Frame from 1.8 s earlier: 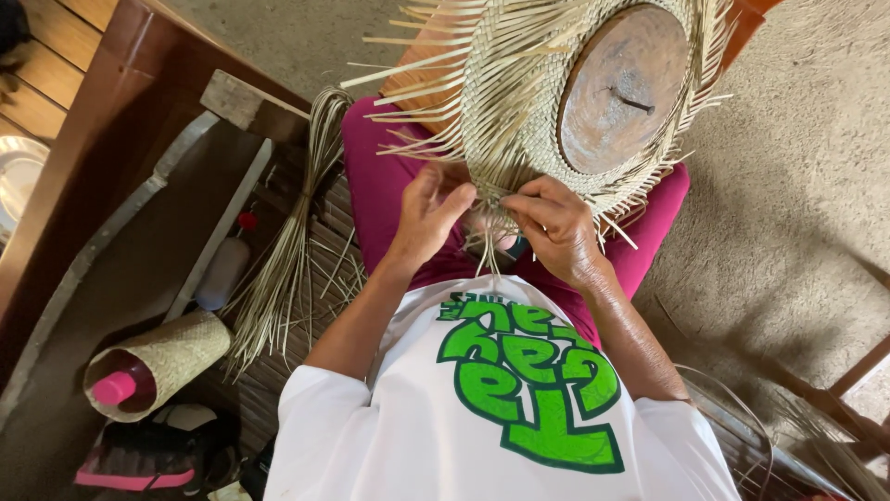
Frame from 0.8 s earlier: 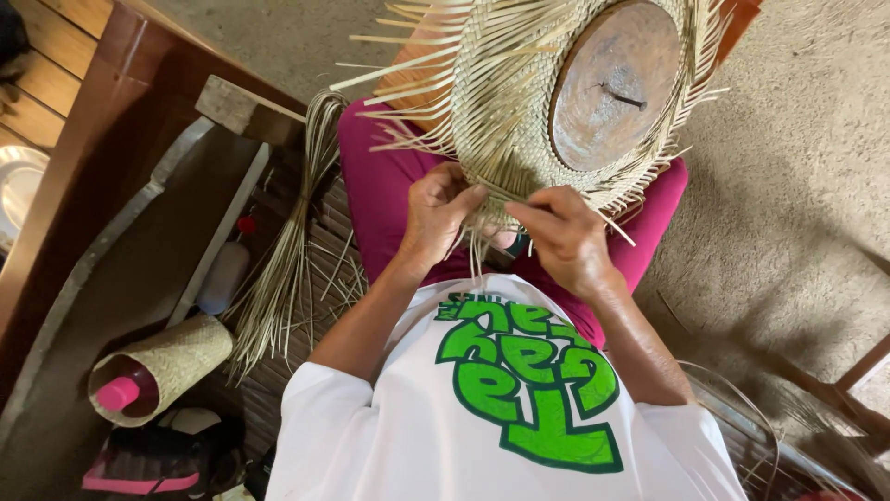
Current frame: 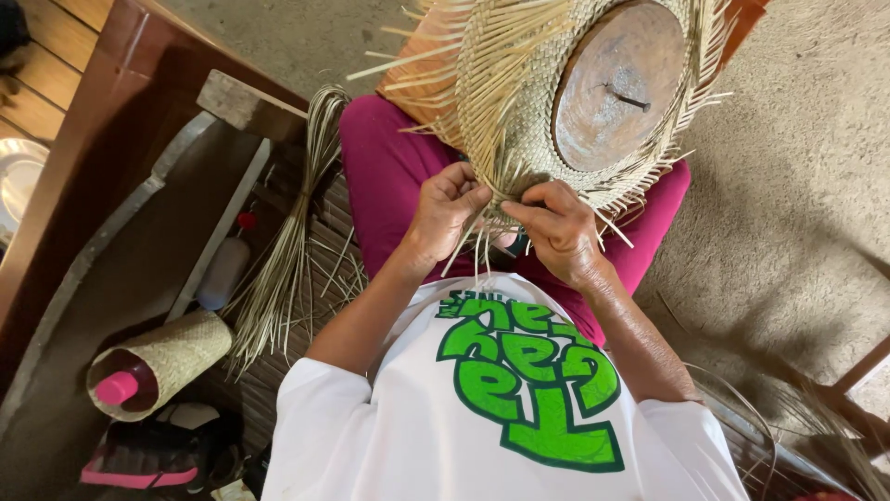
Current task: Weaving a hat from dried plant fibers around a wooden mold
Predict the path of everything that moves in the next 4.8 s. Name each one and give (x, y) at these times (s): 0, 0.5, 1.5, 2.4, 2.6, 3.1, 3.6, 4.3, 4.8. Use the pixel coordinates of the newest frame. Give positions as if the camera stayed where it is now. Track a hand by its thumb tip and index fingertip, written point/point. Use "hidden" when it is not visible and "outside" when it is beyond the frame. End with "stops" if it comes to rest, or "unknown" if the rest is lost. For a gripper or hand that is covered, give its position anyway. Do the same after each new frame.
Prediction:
left hand: (493, 189)/(488, 178) (478, 186)/(474, 181) (479, 209)/(479, 188) (480, 214)/(474, 205) (479, 212)/(475, 202) (490, 204)/(488, 186) (475, 199)/(469, 188) (483, 192)/(475, 200) (483, 193)/(471, 179)
right hand: (521, 207)/(500, 204) (514, 213)/(497, 207) (497, 210)/(495, 208) (499, 212)/(497, 207) (500, 213)/(498, 208) (502, 215)/(500, 210) (506, 208)/(496, 206) (568, 208)/(538, 198) (521, 210)/(504, 206)

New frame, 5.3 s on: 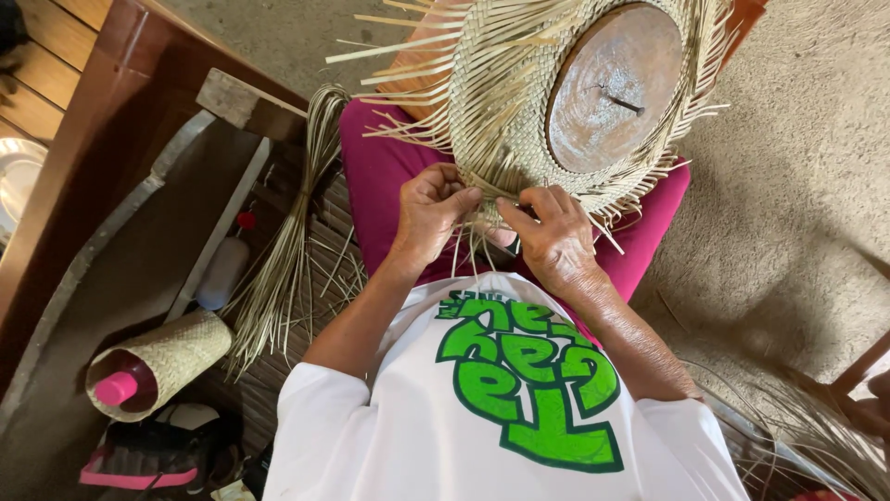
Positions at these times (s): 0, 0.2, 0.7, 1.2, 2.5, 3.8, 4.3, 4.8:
left hand: (481, 192)/(468, 177) (481, 191)/(476, 179) (472, 192)/(471, 183) (474, 206)/(477, 185) (475, 180)/(462, 172) (459, 184)/(465, 180) (426, 164)/(435, 178) (459, 199)/(459, 197)
right hand: (521, 210)/(499, 206) (514, 211)/(495, 208) (508, 206)/(492, 205) (508, 204)/(497, 211) (630, 84)/(625, 114) (496, 195)/(493, 176) stops

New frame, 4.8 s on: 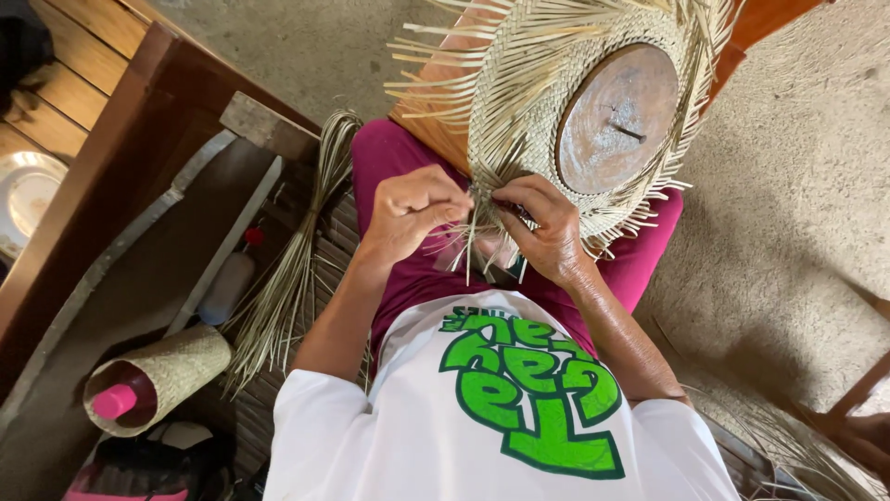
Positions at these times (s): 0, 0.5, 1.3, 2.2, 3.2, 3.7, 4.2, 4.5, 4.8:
left hand: (468, 212)/(468, 210) (478, 201)/(472, 192) (481, 194)/(472, 169) (478, 184)/(474, 191) (479, 183)/(473, 171) (484, 185)/(475, 175) (470, 188)/(472, 181) (479, 205)/(481, 184) (475, 205)/(473, 175)
right hand: (498, 208)/(494, 193) (499, 209)/(494, 196) (503, 205)/(492, 195) (558, 221)/(530, 202) (517, 215)/(495, 202) (506, 212)/(494, 200) (503, 209)/(489, 199) stops

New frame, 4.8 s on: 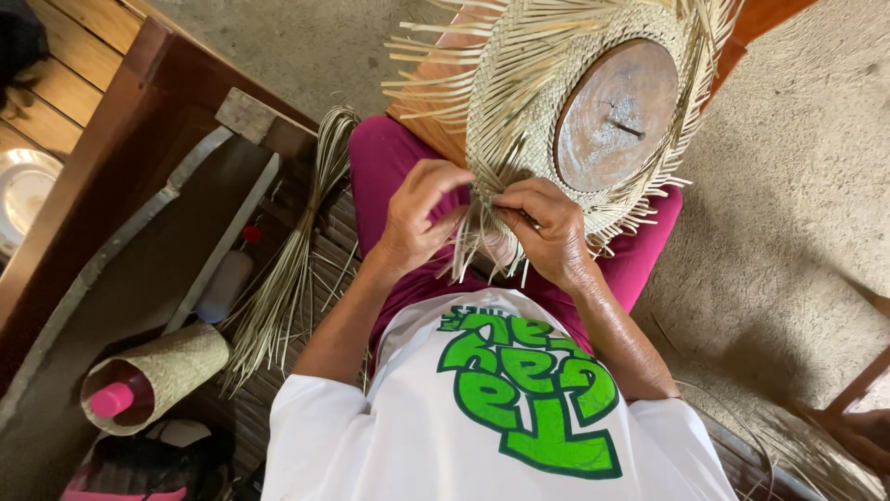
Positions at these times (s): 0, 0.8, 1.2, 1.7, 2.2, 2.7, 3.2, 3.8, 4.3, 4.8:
left hand: (475, 204)/(472, 173) (475, 208)/(471, 198) (475, 205)/(472, 199) (475, 202)/(470, 196) (479, 199)/(469, 182) (482, 196)/(474, 178) (488, 193)/(481, 192) (481, 183)/(474, 171) (480, 183)/(470, 177) (469, 183)/(469, 182)
right hand: (497, 210)/(491, 199) (497, 210)/(492, 199) (498, 209)/(493, 200) (499, 208)/(495, 200) (499, 208)/(497, 198) (504, 207)/(492, 197) (523, 212)/(495, 198) (518, 220)/(505, 210) (518, 212)/(497, 206) (508, 211)/(489, 204)

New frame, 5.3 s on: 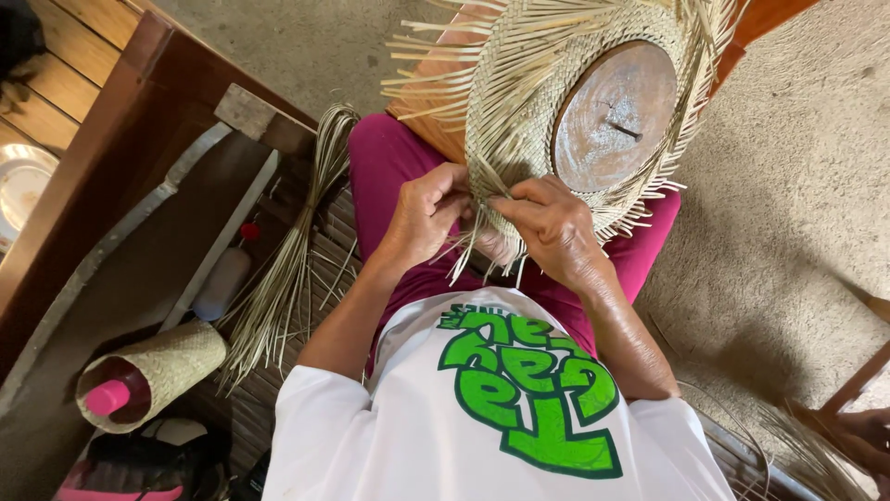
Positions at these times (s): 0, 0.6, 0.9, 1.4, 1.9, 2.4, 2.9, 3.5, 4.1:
left hand: (471, 202)/(480, 184) (467, 197)/(476, 189) (466, 208)/(478, 191) (470, 205)/(480, 195) (474, 219)/(485, 207) (478, 209)/(480, 205) (478, 210)/(474, 199) (480, 206)/(476, 199) (484, 198)/(470, 178)

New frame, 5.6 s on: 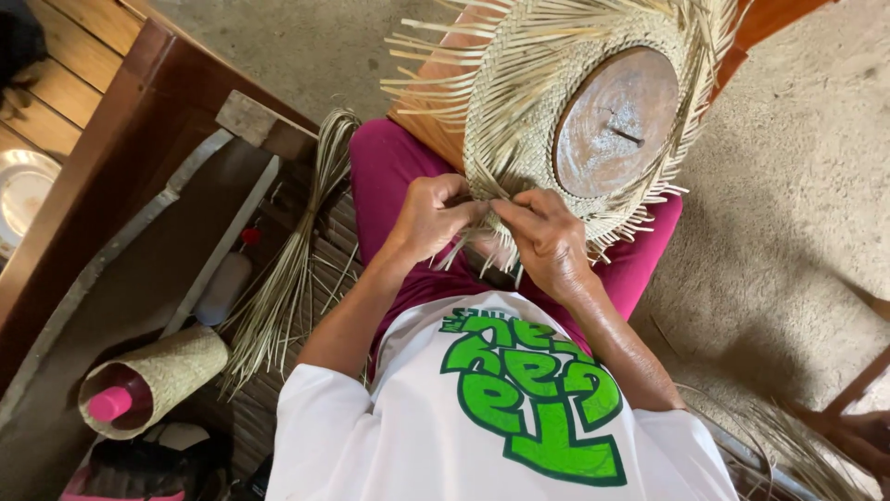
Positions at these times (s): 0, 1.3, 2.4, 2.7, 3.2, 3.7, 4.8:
left hand: (486, 213)/(479, 209) (479, 189)/(468, 182) (475, 190)/(474, 187) (478, 191)/(475, 186) (476, 194)/(475, 189) (478, 214)/(479, 191) (474, 220)/(474, 205)

